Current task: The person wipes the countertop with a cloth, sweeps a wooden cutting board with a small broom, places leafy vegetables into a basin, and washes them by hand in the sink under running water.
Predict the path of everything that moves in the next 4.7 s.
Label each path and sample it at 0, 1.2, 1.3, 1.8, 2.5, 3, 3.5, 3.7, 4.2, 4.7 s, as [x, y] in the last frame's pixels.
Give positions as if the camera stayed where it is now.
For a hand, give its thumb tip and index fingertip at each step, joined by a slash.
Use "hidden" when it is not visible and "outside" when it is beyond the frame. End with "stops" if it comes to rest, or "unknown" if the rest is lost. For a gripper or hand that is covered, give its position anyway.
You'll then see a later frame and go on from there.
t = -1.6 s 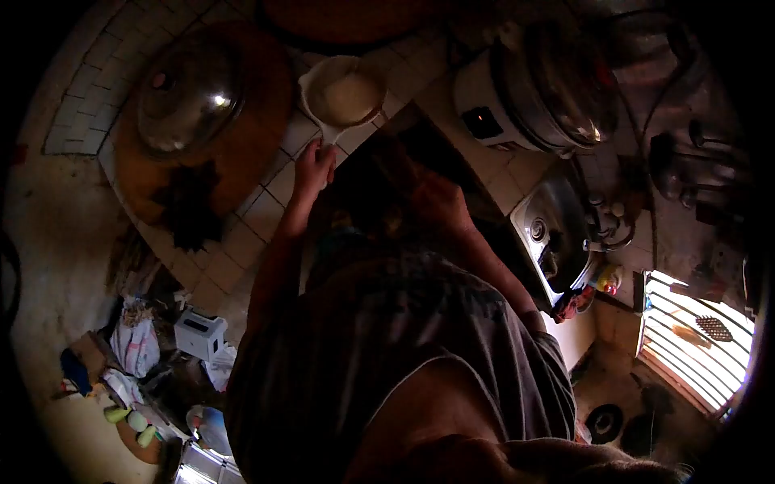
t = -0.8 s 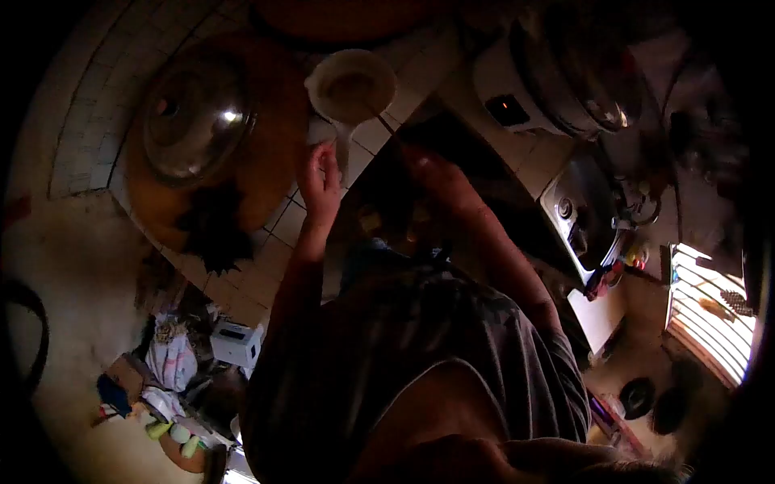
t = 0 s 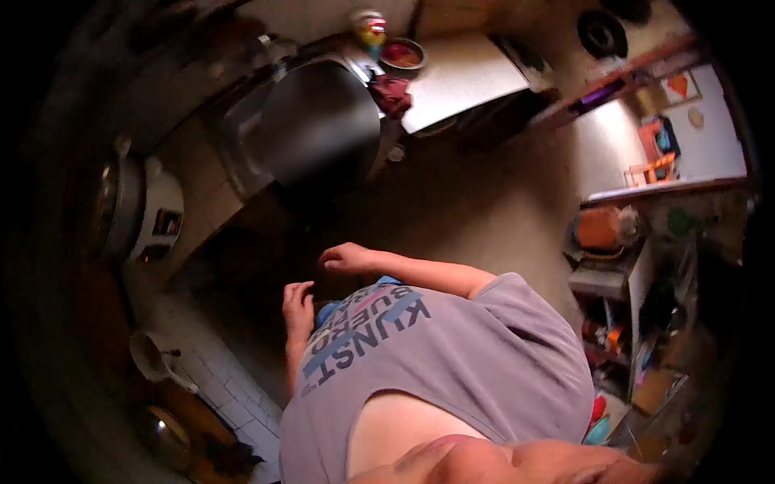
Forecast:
dark red cloth: [390, 94] [390, 94] [385, 85] [461, 65] [452, 85] [472, 55] [446, 53] [438, 65] [462, 45] [503, 77]
left hand: [309, 297]/[310, 285] [432, 90]/[432, 72] [414, 97]/[411, 75] [468, 59]/[459, 50] [408, 72]/[406, 74] [402, 71]/[398, 72] [425, 60]/[421, 63] [448, 52]/[441, 45] [473, 43]/[466, 34] [511, 85]/[504, 72]
right hand: [327, 266]/[322, 263] [495, 125]/[490, 126] [495, 111]/[489, 112] [485, 78]/[479, 78] [460, 84]/[450, 77] [471, 56]/[467, 46] [443, 50]/[440, 43] [447, 64]/[438, 58] [463, 45]/[458, 37] [506, 79]/[503, 66]

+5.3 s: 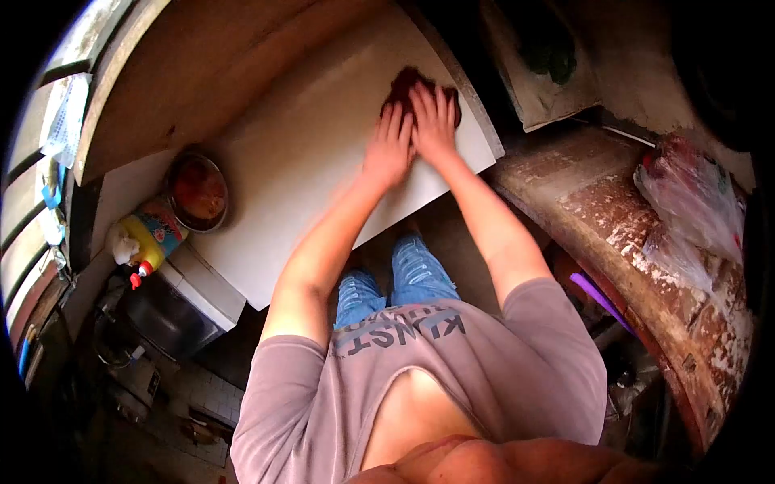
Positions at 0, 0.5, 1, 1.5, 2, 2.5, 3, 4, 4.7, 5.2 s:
dark red cloth: [421, 99] [391, 69] [353, 172] [282, 128] [249, 156] [283, 252] [241, 255] [452, 124] [373, 62] [325, 174]
left hand: [414, 147]/[409, 115] [386, 106]/[379, 80] [353, 224]/[342, 195] [289, 168]/[269, 147] [269, 188]/[242, 171] [313, 292]/[287, 272] [277, 287]/[249, 271] [427, 166]/[436, 136] [355, 104]/[353, 74] [192, 127]/[172, 101]
right hand: [414, 121]/[415, 91] [385, 91]/[379, 60] [349, 200]/[336, 174] [280, 151]/[263, 131] [244, 174]/[226, 163] [290, 274]/[271, 264] [251, 275]/[233, 271] [438, 141]/[447, 116] [356, 82]/[351, 51] [325, 202]/[308, 174]

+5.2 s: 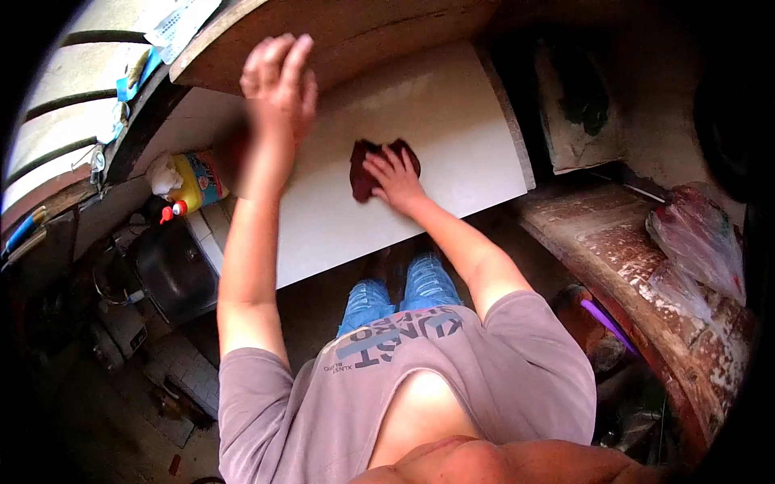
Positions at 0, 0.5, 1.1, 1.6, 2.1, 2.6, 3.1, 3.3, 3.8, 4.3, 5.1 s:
dark red cloth: [381, 167] [444, 181] [596, 191] [520, 145] [367, 99] [325, 93] [517, 37] [499, 50] [323, 93] [391, 64] [381, 70]
wooden cutting board: [339, 36] [378, 42] [422, 162] [421, 186] [418, 191] [418, 184] stops
left hand: [308, 72]/[310, 40] [315, 58]/[332, 10] [423, 241]/[438, 218] [425, 262]/[440, 243] [376, 141]/[370, 122] [374, 138]/[364, 122] [376, 135]/[367, 118] stops
right hand: [375, 192]/[367, 163] [453, 192]/[459, 173] [600, 197]/[611, 191] [527, 145]/[536, 128] [371, 98]/[371, 73] [315, 120]/[302, 106] [506, 41]/[511, 32] [507, 31]/[513, 24] [325, 89]/[317, 72] [400, 75]/[383, 59] [390, 74]/[372, 65]

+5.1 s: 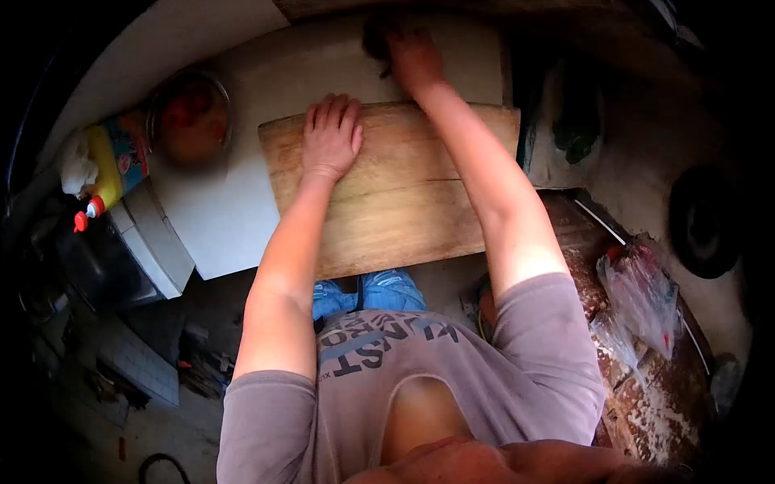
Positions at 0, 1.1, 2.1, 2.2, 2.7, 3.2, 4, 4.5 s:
dark red cloth: [387, 41] [524, 63] [194, 182] [201, 176] [239, 264] [151, 181] [183, 289] [121, 209]
left hand: [358, 127]/[356, 102] [359, 128]/[357, 106] [223, 288]/[220, 279] [220, 289]/[216, 280] [194, 349]/[189, 346] [184, 330]/[169, 322] [150, 345]/[144, 339] [122, 319]/[117, 312]
right hand: [398, 50]/[379, 32] [522, 64]/[533, 49] [170, 241]/[154, 222] [178, 241]/[159, 233] [208, 329]/[190, 318] [139, 273]/[117, 262] [157, 348]/[143, 344] [85, 317]/[71, 303]

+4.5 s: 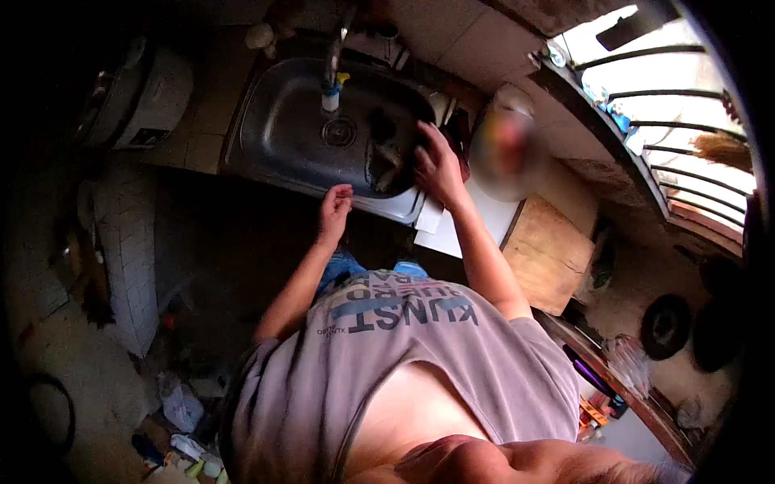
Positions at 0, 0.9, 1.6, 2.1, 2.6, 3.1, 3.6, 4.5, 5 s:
dark red cloth: [455, 143] [445, 166] stops
small straw broom: [724, 149] [724, 149] [724, 149] [724, 149] [724, 149] [724, 149] [724, 149] [723, 136] [642, 197]
left hand: [348, 198]/[350, 188] [319, 99]/[329, 102] [334, 99]/[343, 106] [328, 103]/[336, 105] [336, 138]/[345, 136] [353, 139]/[358, 132] [368, 187]/[375, 170] [481, 258]/[483, 239] unknown
right hand: [419, 152]/[423, 126] [319, 117]/[316, 111] [335, 100]/[332, 101] [333, 106]/[327, 106] [357, 50]/[353, 49] [388, 87]/[379, 81] [399, 181]/[397, 165] unknown

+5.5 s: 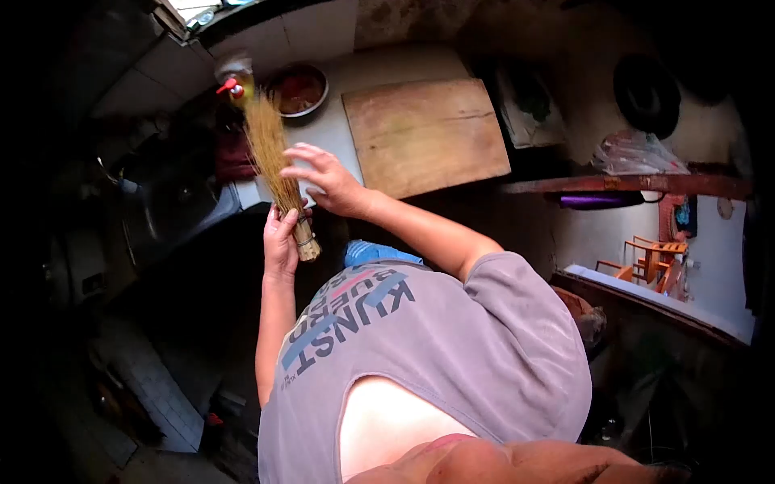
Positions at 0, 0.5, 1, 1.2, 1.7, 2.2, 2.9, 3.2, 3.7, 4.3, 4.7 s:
small straw broom: [279, 169] [388, 181] [395, 203] [423, 165] [413, 153] [367, 170] [468, 143] [404, 197] [435, 139] [428, 104] [441, 46]
left hand: [293, 210]/[291, 194] [365, 251]/[359, 242] [387, 235]/[383, 229] [398, 214]/[395, 205] [404, 200]/[402, 195] [418, 205]/[422, 204] [403, 195]/[405, 189] [406, 200]/[408, 194] [400, 196]/[401, 189] [441, 143]/[438, 118] [462, 80]/[447, 68]
right hand: [306, 193]/[289, 175] [410, 228]/[419, 198] [434, 235]/[426, 215] [451, 207]/[451, 186] [447, 177]/[444, 157] [420, 176]/[409, 162] [476, 181]/[481, 163] [451, 225]/[447, 209] [446, 164]/[445, 150] [485, 100]/[456, 101] [475, 59]/[458, 38]

